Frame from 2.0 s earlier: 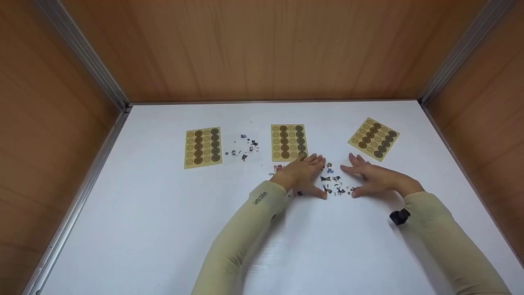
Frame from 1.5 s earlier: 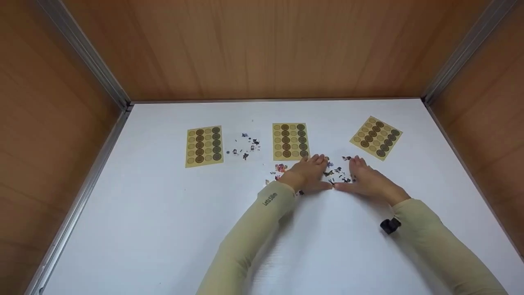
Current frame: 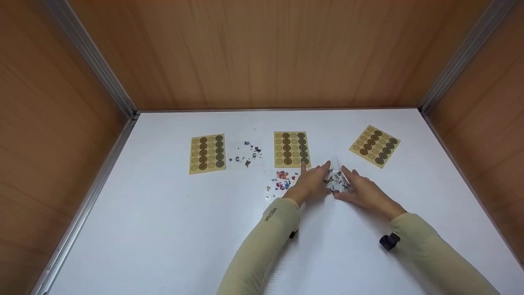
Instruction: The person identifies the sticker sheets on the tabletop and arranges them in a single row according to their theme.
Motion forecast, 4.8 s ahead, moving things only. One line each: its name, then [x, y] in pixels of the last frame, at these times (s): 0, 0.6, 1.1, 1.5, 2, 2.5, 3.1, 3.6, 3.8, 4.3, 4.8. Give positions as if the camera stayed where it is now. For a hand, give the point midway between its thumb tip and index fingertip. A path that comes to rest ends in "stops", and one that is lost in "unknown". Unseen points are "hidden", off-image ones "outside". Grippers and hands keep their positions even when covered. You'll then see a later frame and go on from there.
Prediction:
clear sticker sheet with brown cartoon animals: [337, 179] [335, 185] [331, 186] [329, 170] [310, 178] [297, 181] [287, 182] [276, 184] [266, 185] [234, 191] [211, 199]
left hand: [327, 176] [329, 166] [323, 164] [317, 157] [298, 169] [285, 175] [273, 175] [261, 176] [252, 176] [217, 185] [197, 192]
right hand: [335, 181] [331, 185] [328, 183] [341, 164] [323, 168] [308, 170] [299, 169] [287, 171] [278, 172] [244, 181] [220, 187]

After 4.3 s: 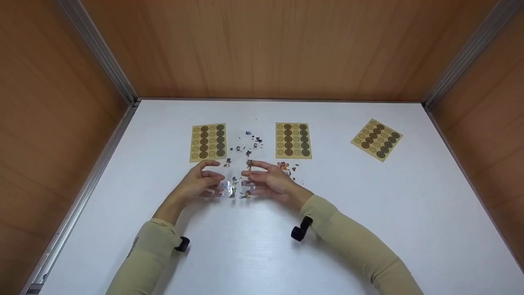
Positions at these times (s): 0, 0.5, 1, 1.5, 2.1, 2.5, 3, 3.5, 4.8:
clear sticker sheet with brown cartoon animals: [234, 179] [212, 186] [204, 188] [201, 191] [200, 191] [200, 191] [198, 189] [197, 189] [206, 189]
left hand: [218, 173] [197, 180] [185, 181] [181, 182] [182, 183] [182, 186] [188, 194] [185, 194] [191, 172]
right hand: [245, 170] [221, 175] [212, 177] [209, 193] [210, 193] [208, 191] [205, 190] [206, 188] [223, 164]

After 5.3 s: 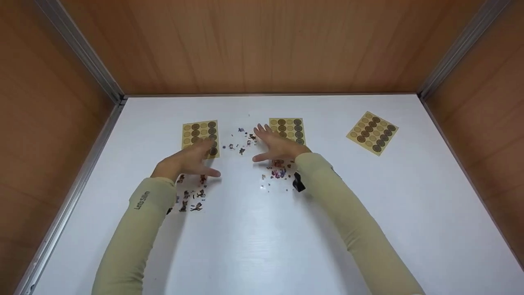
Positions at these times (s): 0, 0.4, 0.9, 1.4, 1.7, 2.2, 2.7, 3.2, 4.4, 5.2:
clear sticker sheet with small dark characters: [240, 141] [239, 141] [241, 146] [241, 149] [241, 149] [242, 149] [243, 149] [242, 148] [242, 139] [235, 162]
left hand: [213, 156] [219, 147] [223, 147] [228, 150] [229, 149] [230, 154] [230, 154] [230, 155] [221, 133] [217, 151]
right hand: [249, 144] [248, 142] [249, 146] [250, 149] [250, 148] [249, 148] [250, 144] [250, 137] [254, 134] [248, 154]

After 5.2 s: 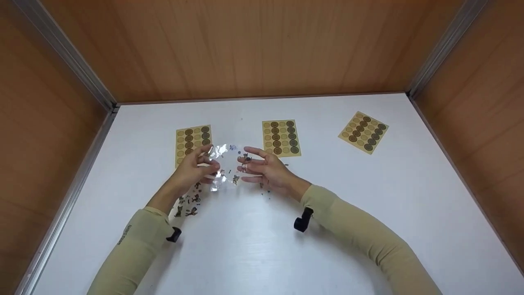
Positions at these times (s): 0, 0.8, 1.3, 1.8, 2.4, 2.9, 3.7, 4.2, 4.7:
clear sticker sheet with small dark characters: [228, 166] [230, 188] [229, 191] [230, 192] [228, 192] [228, 192] [227, 192] [230, 197] [230, 197]
left hand: [211, 156] [213, 176] [212, 180] [209, 181] [207, 187] [204, 193] [207, 194] [208, 194] [234, 179]
right hand: [242, 157] [243, 171] [238, 183] [239, 196] [239, 195] [238, 195] [238, 195] [237, 194] [270, 176]

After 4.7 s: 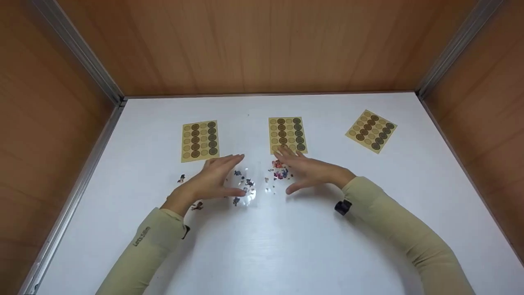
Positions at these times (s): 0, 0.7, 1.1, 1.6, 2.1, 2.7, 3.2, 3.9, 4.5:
clear sticker sheet with bright multicolored characters: [281, 176] [283, 175] [283, 174] [284, 174] [284, 173] [284, 173] [284, 172] [292, 163] [291, 171]
left hand: [240, 175] [271, 177] [271, 176] [271, 176] [271, 177] [271, 177] [272, 178] [270, 159] [270, 164]
right hand: [276, 173] [291, 174] [292, 173] [294, 172] [293, 172] [294, 167] [292, 158] [300, 154] [304, 163]

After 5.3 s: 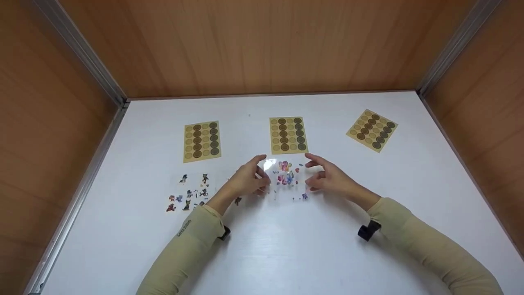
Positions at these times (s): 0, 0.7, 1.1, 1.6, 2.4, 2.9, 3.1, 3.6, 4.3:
left hand: [264, 169] [264, 170] [264, 171] [262, 180] [262, 180] [261, 181] [260, 182] [243, 160] [189, 145]
right hand: [302, 169] [296, 189] [295, 189] [293, 189] [294, 189] [293, 190] [294, 189] [291, 172] [245, 149]

